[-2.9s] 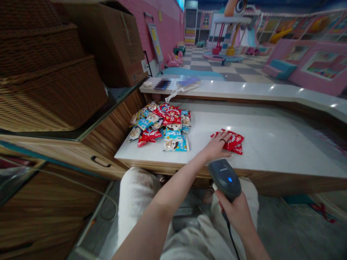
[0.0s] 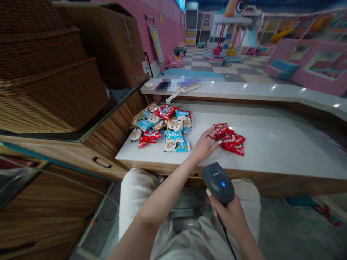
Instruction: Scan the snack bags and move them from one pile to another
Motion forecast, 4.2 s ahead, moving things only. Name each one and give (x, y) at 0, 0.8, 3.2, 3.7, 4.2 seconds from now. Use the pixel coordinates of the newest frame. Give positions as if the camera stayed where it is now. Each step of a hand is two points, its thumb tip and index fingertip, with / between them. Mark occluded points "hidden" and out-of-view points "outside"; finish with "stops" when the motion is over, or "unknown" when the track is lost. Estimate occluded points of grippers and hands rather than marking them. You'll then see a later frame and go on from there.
gray handheld barcode scanner: (216, 184) (206, 183) (225, 183) (211, 183) (202, 178)
blue snack bag: (175, 130) (175, 128) (221, 137) stops
left hand: (220, 143)/(220, 131) (182, 136)/(177, 124) (215, 144)/(214, 131) (183, 153)/(182, 143) (172, 139)/(176, 141)

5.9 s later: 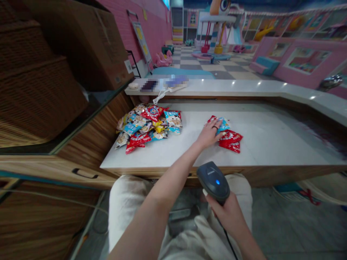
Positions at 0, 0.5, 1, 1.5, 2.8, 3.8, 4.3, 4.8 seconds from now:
gray handheld barcode scanner: (214, 181) (207, 180) (205, 181) (193, 178) (203, 178) (206, 179) (200, 180) (198, 177)
blue snack bag: (173, 118) (172, 117) (176, 119) (173, 146) (187, 133) (207, 131) stops
blue snack bag: (134, 126) (134, 126) (134, 126) (134, 126) (134, 126) (134, 126) (135, 120) (169, 142)
left hand: (222, 133)/(222, 121) (184, 128)/(183, 114) (180, 125)/(177, 115) (162, 137)/(171, 139) (187, 134)/(187, 131) (169, 131)/(168, 118) (137, 126)/(135, 120) (164, 141)/(166, 143)
right hand: (205, 192)/(207, 200) (199, 193)/(204, 203) (198, 193)/(201, 202) (187, 191)/(189, 196) (195, 190)/(198, 197) (197, 189)/(202, 202) (191, 193)/(197, 204) unknown

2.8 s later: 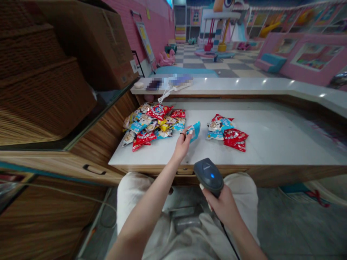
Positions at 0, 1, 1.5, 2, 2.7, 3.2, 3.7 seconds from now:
gray handheld barcode scanner: (209, 176) (212, 176) (206, 177) (203, 174) (200, 169) (206, 172) hidden
blue snack bag: (192, 131) (212, 129) (212, 129) (212, 129) (212, 129) (212, 129) hidden
blue snack bag: (140, 124) (140, 124) (141, 119) (174, 140) (179, 144) (183, 136) (219, 122)
left hand: (192, 132)/(192, 129) (175, 129)/(174, 116) (143, 124)/(141, 118) (170, 139)/(171, 140) (175, 147)/(175, 143) (183, 138)/(182, 135) (223, 124)/(217, 116)

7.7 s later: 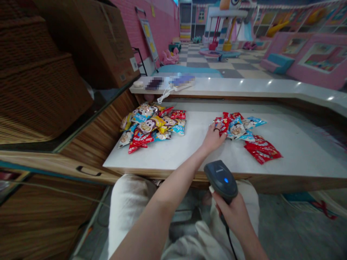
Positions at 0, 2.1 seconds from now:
red snack bag: (221, 124) (210, 132)
yellow snack bag: (148, 126) (175, 143)
left hand: (226, 134)/(222, 123) (170, 142)/(173, 141)

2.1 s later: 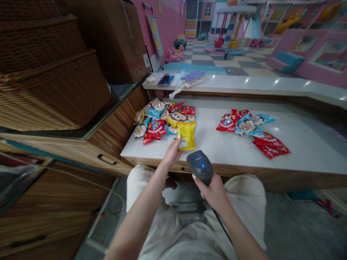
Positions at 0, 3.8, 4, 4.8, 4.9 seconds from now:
gray handheld barcode scanner: hidden hidden (214, 168) (226, 171) (222, 170)
yellow snack bag: (187, 136) (239, 139) stops
red snack bag: (156, 129) (186, 136) (189, 133) (238, 125) (238, 125)
left hand: (182, 134)/(184, 134) (177, 134)/(180, 134) (181, 130)/(184, 131) (207, 124)/(207, 114) (193, 123)/(191, 113)

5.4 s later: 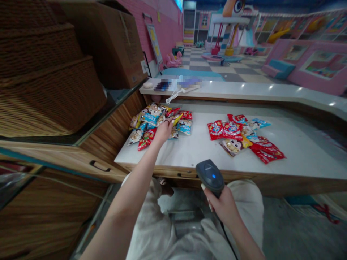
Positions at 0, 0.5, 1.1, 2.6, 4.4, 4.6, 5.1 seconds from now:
gray handheld barcode scanner: (213, 175) (207, 174) (206, 170) (224, 177) (210, 171) (212, 172) (222, 176)
yellow snack bag: (175, 121) (180, 140) (184, 142) (224, 126) stops
blue snack bag: (184, 127) (184, 127) (184, 127) (184, 127) (186, 142) (185, 141) (212, 117)
left hand: (174, 123)/(175, 120) (177, 141)/(178, 139) (184, 149)/(181, 141) (217, 127)/(215, 118) (182, 144)/(183, 137) (182, 143)/(182, 136) (211, 122)/(212, 114)

